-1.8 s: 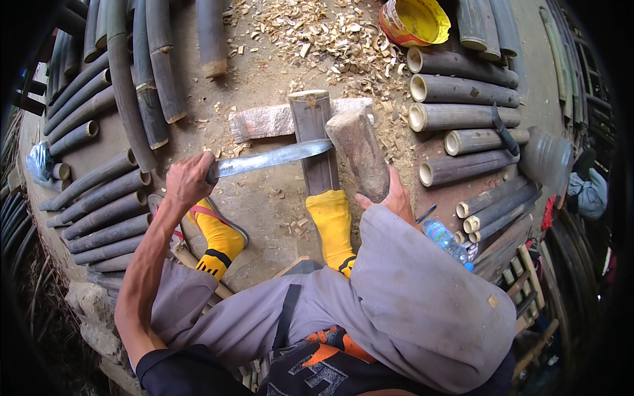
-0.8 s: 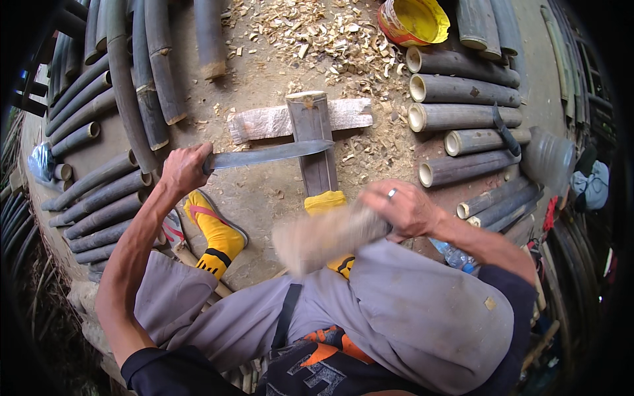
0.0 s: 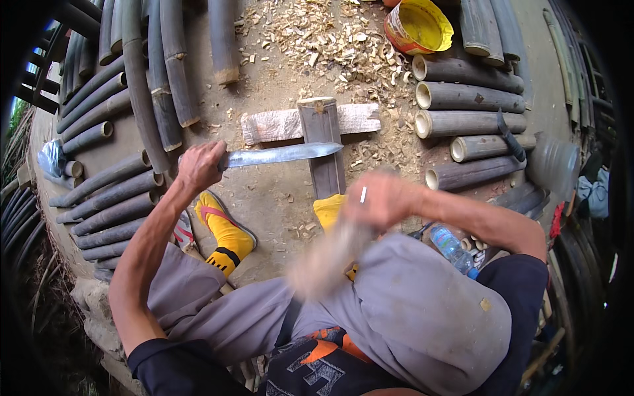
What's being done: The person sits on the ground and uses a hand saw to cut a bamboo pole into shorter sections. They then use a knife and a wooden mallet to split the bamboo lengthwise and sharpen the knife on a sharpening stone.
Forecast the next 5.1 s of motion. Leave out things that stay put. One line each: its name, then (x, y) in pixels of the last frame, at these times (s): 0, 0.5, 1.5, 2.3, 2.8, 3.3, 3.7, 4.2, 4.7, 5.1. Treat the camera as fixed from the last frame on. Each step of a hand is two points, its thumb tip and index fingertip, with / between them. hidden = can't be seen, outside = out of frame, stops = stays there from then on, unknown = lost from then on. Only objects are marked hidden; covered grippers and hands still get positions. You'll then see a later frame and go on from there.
long steel machete: (270, 155) (277, 126) (300, 139) (274, 155) (275, 150) (274, 148) (275, 145) (277, 144) (292, 184) (264, 118)
wooden log mallet: (332, 252) (389, 185) (408, 170) (342, 233) (326, 173) (297, 253) (299, 270) (318, 195) (404, 161) (402, 162)
left hand: (218, 160)/(217, 153) (230, 178)/(224, 158) (247, 146)/(244, 134) (221, 160)/(221, 152) (220, 154)/(219, 147) (222, 152)/(221, 145) (221, 148)/(222, 141) (224, 145)/(223, 137) (244, 218)/(235, 200) (211, 143)/(205, 132)
right hand: (360, 205)/(350, 189) (373, 213)/(401, 198) (393, 203)/(408, 186) (385, 204)/(366, 176) (367, 185)/(351, 154) (346, 224)/(326, 219) (350, 230)/(331, 222) (361, 185)/(346, 167) (390, 194)/(419, 160) (391, 188)/(420, 146)

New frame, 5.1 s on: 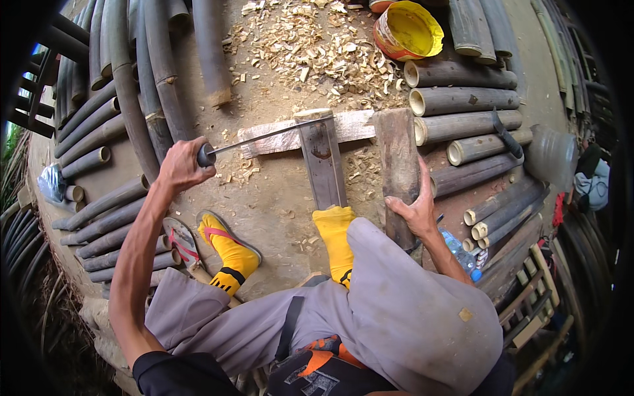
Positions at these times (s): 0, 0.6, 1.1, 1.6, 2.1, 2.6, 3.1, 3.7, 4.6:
long steel machete: (260, 138) (261, 134) (262, 132) (262, 132) (261, 134) (261, 138) (262, 142) (253, 148) (273, 168)
wooden log mallet: (399, 173) (399, 95) (431, 51) (438, 28) (438, 25) (405, 50) (386, 132) (399, 167) (338, 181)
left hand: (208, 167)/(202, 156) (205, 158)/(199, 150) (208, 155)/(200, 150) (210, 159)/(203, 153) (210, 161)/(202, 155) (212, 163)/(205, 156) (212, 167)/(206, 160) (213, 166)/(208, 161) (223, 176)/(221, 169)
right hand: (389, 201)/(417, 155) (370, 165)/(420, 92) (370, 116)/(370, 53) (424, 39)/outside (413, 33)/outside (371, 80)/(400, 14) (377, 161)/(402, 113) (389, 178)/(406, 161) (383, 202)/(364, 173)

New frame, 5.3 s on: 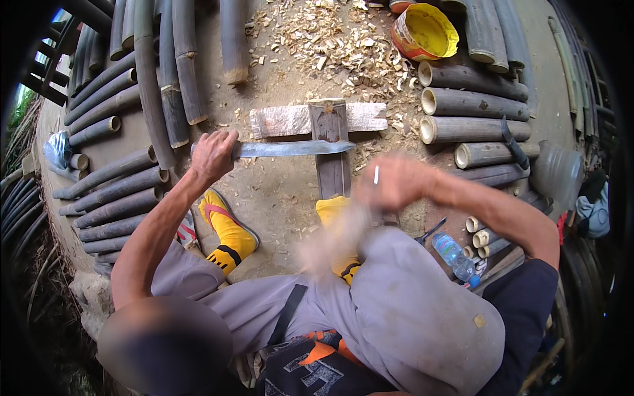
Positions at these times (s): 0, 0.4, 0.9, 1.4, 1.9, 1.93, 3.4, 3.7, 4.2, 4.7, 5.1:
long steel machete: (282, 148) (282, 146) (280, 142) (276, 140) (223, 63) (220, 60) (286, 115) (276, 118) stops
wooden log mallet: (337, 236) (326, 175) (315, 184) (346, 163) (406, 186) (405, 185) (406, 182) (407, 182) (402, 159) (347, 70) (354, 82)
left hand: (227, 149)/(229, 142) (229, 144)/(229, 137) (227, 142)/(228, 136) (225, 150)/(226, 141) (227, 126)/(218, 119) (224, 124)/(215, 118) (234, 133)/(229, 122) (225, 138)/(218, 130) (222, 134)/(217, 126) (223, 135)/(222, 122) (222, 136)/(222, 123)
right hand: (371, 205)/(352, 181) (366, 193)/(351, 170) (366, 191)/(355, 160) (372, 200)/(380, 157) (397, 209)/(421, 185) (396, 209)/(420, 184) (396, 204)/(421, 171) (398, 205)/(422, 165) (396, 187)/(425, 136) (366, 120)/(372, 38) (373, 118)/(366, 49)

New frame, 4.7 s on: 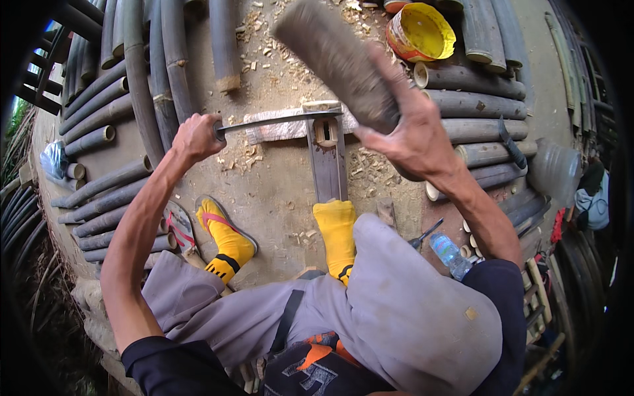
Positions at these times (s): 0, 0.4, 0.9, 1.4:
wooden log mallet: (347, 79) (354, 91) (339, 75) (337, 71)
right hand: (365, 130)/(373, 46) (373, 128)/(367, 55) (364, 109)/(352, 31) (351, 110)/(342, 34)

